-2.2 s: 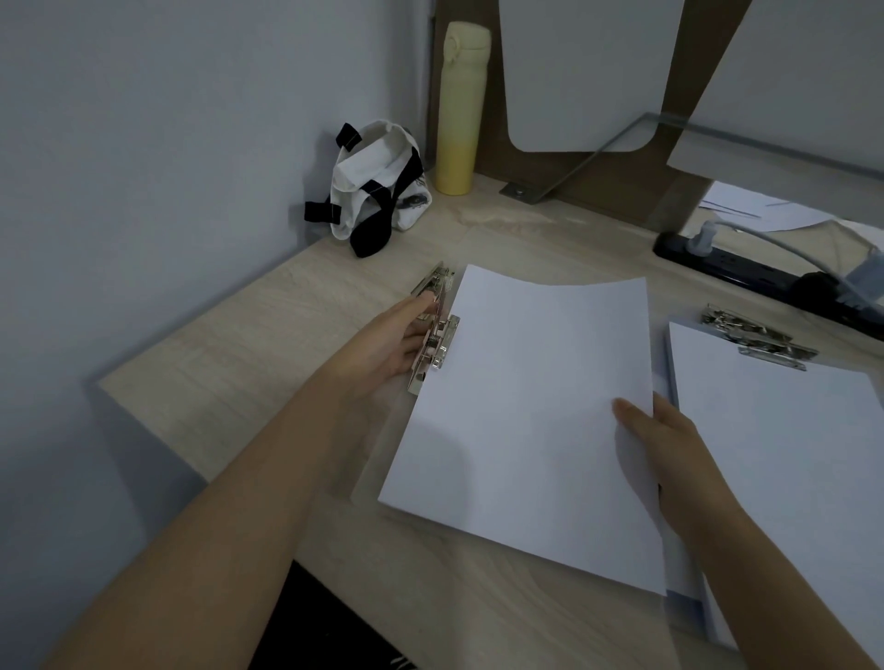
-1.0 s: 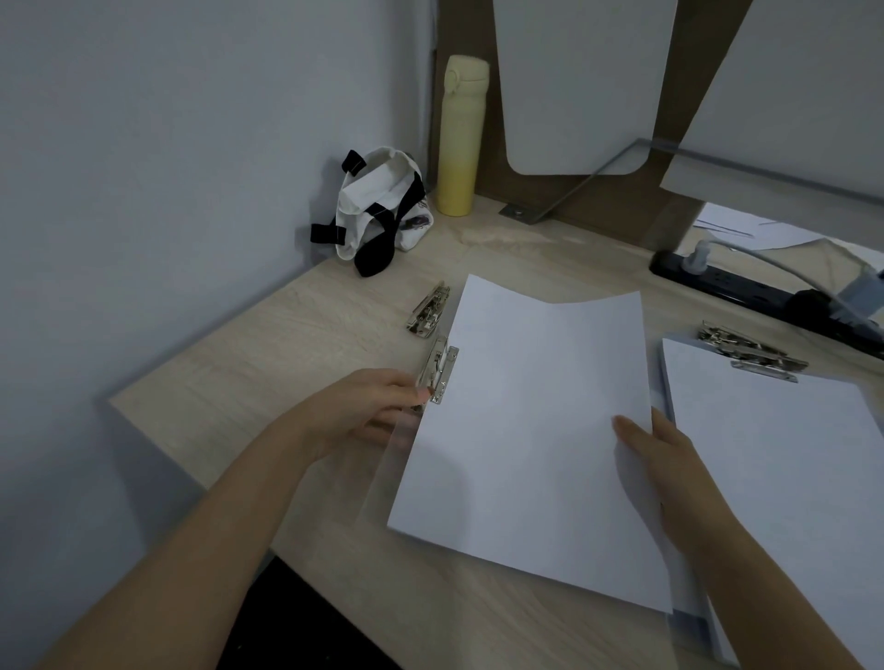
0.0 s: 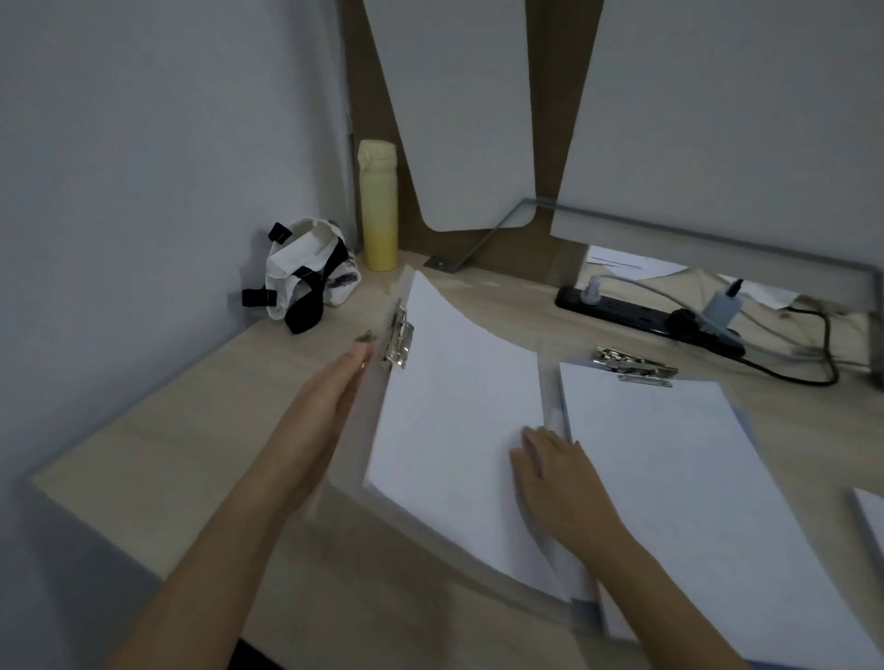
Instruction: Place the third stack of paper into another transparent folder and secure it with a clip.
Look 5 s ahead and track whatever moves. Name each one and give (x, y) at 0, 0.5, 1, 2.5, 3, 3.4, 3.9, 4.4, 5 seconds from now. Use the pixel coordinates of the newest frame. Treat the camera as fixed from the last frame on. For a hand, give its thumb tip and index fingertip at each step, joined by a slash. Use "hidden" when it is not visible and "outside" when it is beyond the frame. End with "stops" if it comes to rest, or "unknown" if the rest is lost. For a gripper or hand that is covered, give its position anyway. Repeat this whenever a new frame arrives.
transparent clip folder: (552, 477) (692, 450) (655, 504) (82, 526) (229, 484) (313, 461) (391, 439) (436, 419) (436, 419)
transparent clip folder with white card: (333, 356) (333, 356) (333, 356) (522, 468) (523, 472) (523, 475) (531, 486) (538, 469) (545, 456)
stack of white paper: (463, 435) (690, 443) (656, 505) (70, 533) (223, 489) (308, 464) (387, 441) (435, 425) (435, 425)
left hand: (370, 359)/(403, 361) (648, 454)/(640, 402) (637, 511)/(636, 508) outside unknown
right hand: (517, 444)/(520, 438) outside/(821, 416) (807, 548)/(803, 552) (371, 510)/(394, 434) unknown

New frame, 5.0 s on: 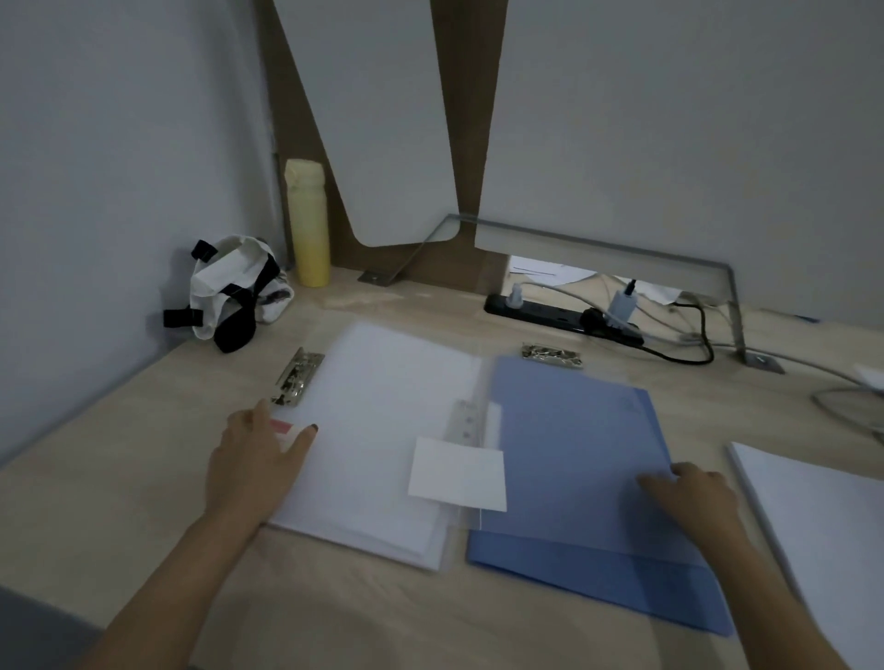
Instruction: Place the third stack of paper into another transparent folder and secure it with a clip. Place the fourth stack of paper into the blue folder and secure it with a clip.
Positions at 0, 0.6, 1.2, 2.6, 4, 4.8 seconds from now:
stack of white paper: (822, 546) (822, 546) (822, 546) outside outside outside
left hand: (310, 427)/(265, 404) (306, 428)/(280, 404) (280, 428)/(265, 403) (800, 541)/(849, 544) (876, 581)/(851, 520) (858, 564)/(834, 540)
right hand: (639, 479)/(671, 472) (673, 519)/(721, 543) (669, 546)/(701, 521) (839, 547)/(832, 543) outside/(875, 592) outside

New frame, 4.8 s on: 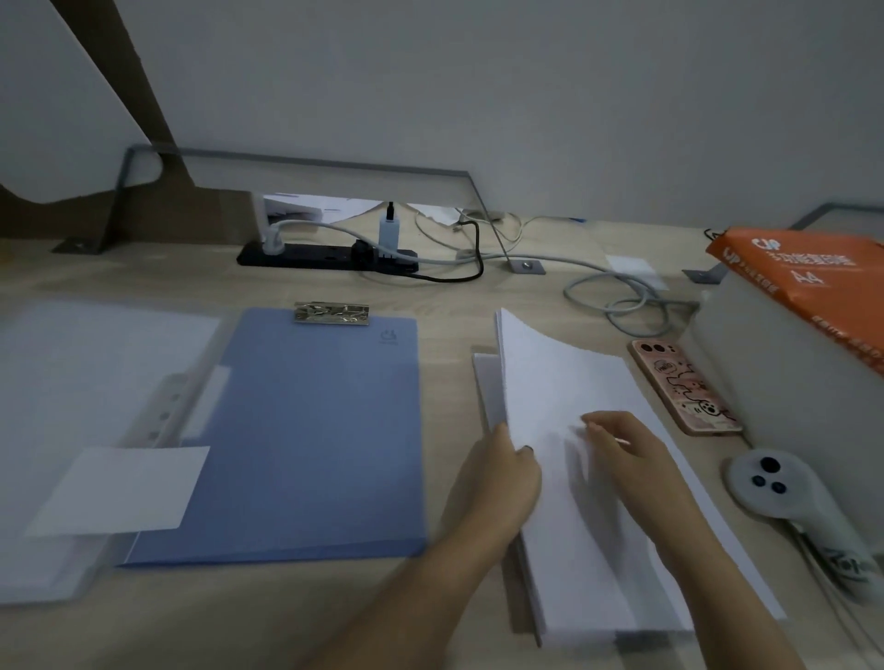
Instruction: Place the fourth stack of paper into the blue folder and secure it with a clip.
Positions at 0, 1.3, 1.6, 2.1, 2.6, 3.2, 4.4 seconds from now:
stack of white paper: (608, 477) (304, 431) (307, 423) (313, 423) (310, 413) (319, 439) (312, 426)
left hand: (532, 446)/(532, 425) (230, 375)/(241, 335) (221, 382)/(236, 349) (227, 447)/(247, 399) (222, 402)/(249, 394) (225, 363)/(222, 352) (215, 357)/(208, 353)
right hand: (588, 425)/(576, 417) (350, 347)/(358, 328) (299, 310)/(303, 293) (304, 316)/(304, 303) (374, 287)/(377, 287) (424, 370)/(416, 391) (401, 365)/(402, 389)

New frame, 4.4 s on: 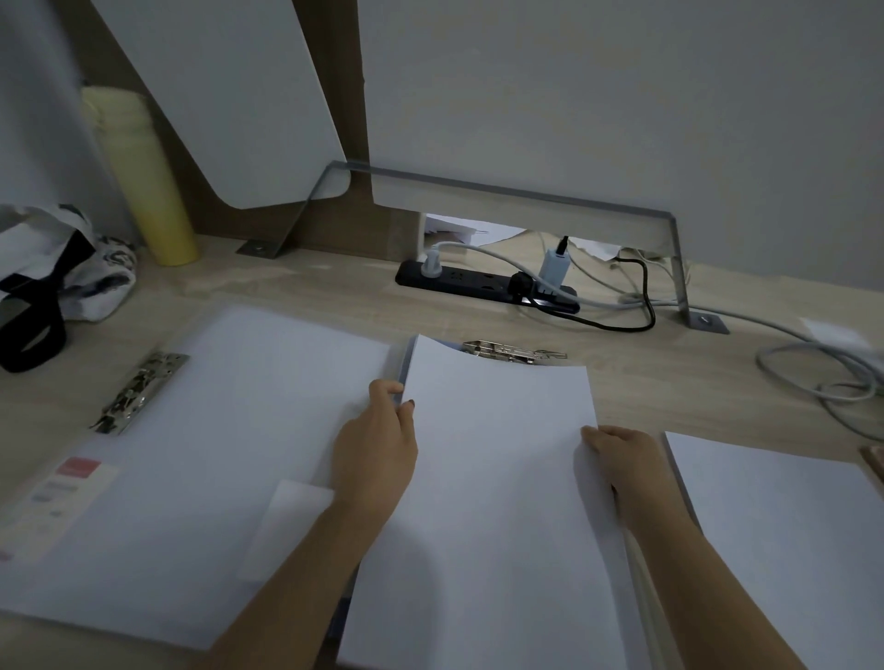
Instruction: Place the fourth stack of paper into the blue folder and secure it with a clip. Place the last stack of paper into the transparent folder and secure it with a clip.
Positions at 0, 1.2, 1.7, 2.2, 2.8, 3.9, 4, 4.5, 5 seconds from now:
stack of white paper: (794, 546) (794, 546) (794, 546) (794, 546) (794, 546) (794, 546) (794, 546) outside outside
left hand: (405, 394)/(394, 386) (412, 390)/(400, 383) (432, 413)/(437, 382) (487, 436)/(435, 370) (475, 422)/(433, 410) (722, 561)/(689, 492) (785, 613)/(811, 592) outside/(795, 578) outside/(761, 558)
right hand: (585, 431)/(580, 458) (589, 428)/(600, 415) (585, 437)/(583, 413) (568, 361)/(557, 358) (484, 362)/(479, 328) (852, 552)/(844, 526) outside outside outside

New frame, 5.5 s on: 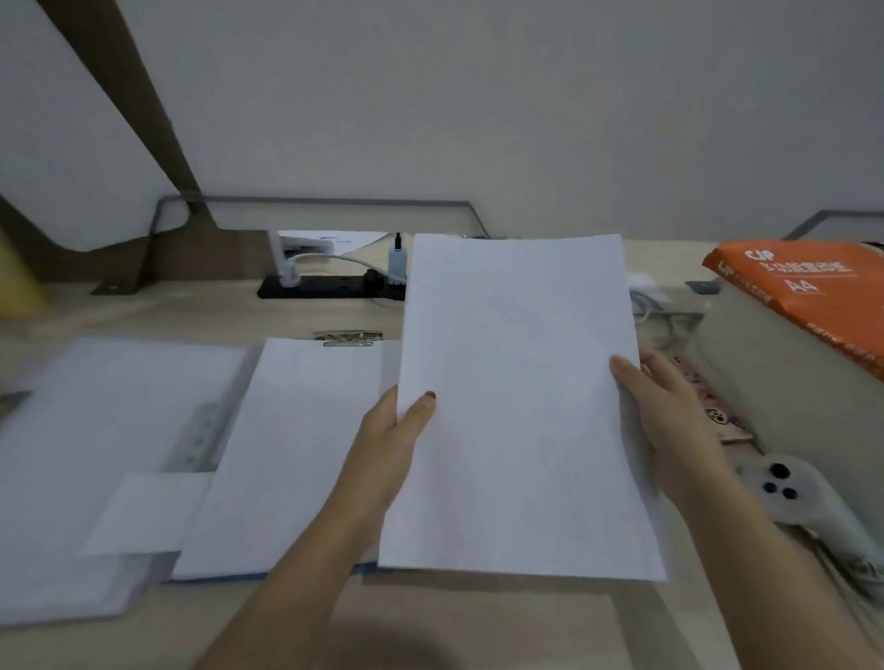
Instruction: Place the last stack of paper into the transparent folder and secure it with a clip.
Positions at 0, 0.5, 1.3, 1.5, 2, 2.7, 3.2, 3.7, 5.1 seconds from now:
transparent clip folder with white card: (221, 449) (221, 449) (20, 504) (8, 548) (17, 564) (17, 561) (30, 557) (253, 477) (236, 477)
stack of white paper: (518, 401) (199, 418) (11, 451) (21, 474) (42, 486) (28, 492) (18, 482) (13, 492) (18, 506)
left hand: (432, 390)/(445, 377) (83, 400)/(108, 398) outside outside outside outside outside outside outside
right hand: (613, 356)/(602, 351) (291, 392)/(292, 361) (196, 412)/(185, 401) (189, 428)/(185, 416) (195, 442)/(201, 426) (201, 446)/(193, 429) (201, 443)/(193, 427) (164, 452)/(182, 433) (169, 457)/(188, 436)

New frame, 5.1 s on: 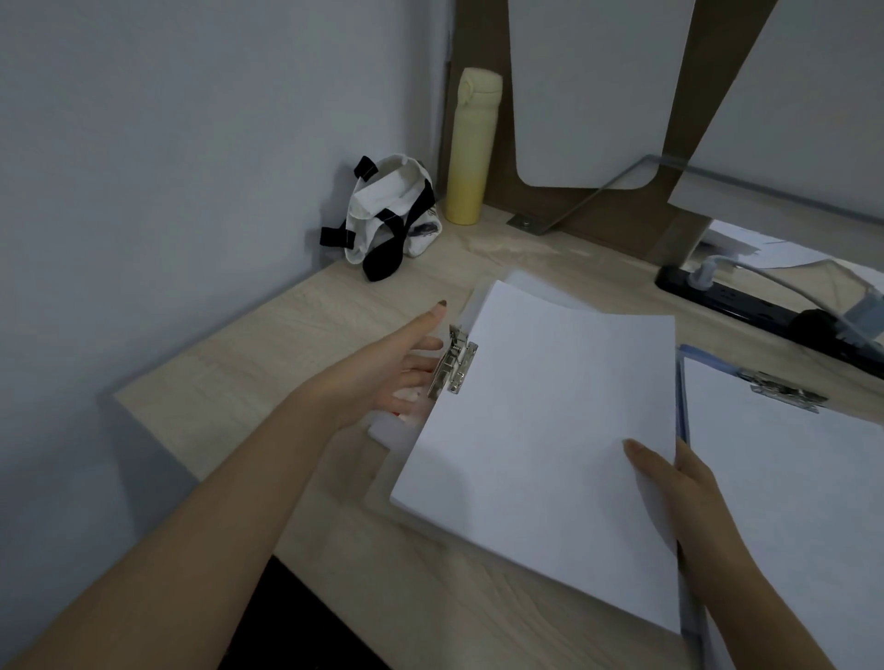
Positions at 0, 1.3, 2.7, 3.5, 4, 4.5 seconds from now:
transparent clip folder with white card: (622, 477) (628, 481) outside outside (563, 390) (531, 392)
stack of white paper: (559, 442) (560, 440) outside outside (563, 390) (531, 392)
left hand: (446, 310)/(450, 346) (445, 391)/(450, 393) (801, 569)/(744, 521) (736, 483)/(738, 482) (488, 341)/(445, 314) (471, 352)/(433, 317)
right hand: (624, 443)/(622, 421) (625, 445)/(625, 421) outside outside (644, 448)/(642, 420) (602, 454)/(614, 455)

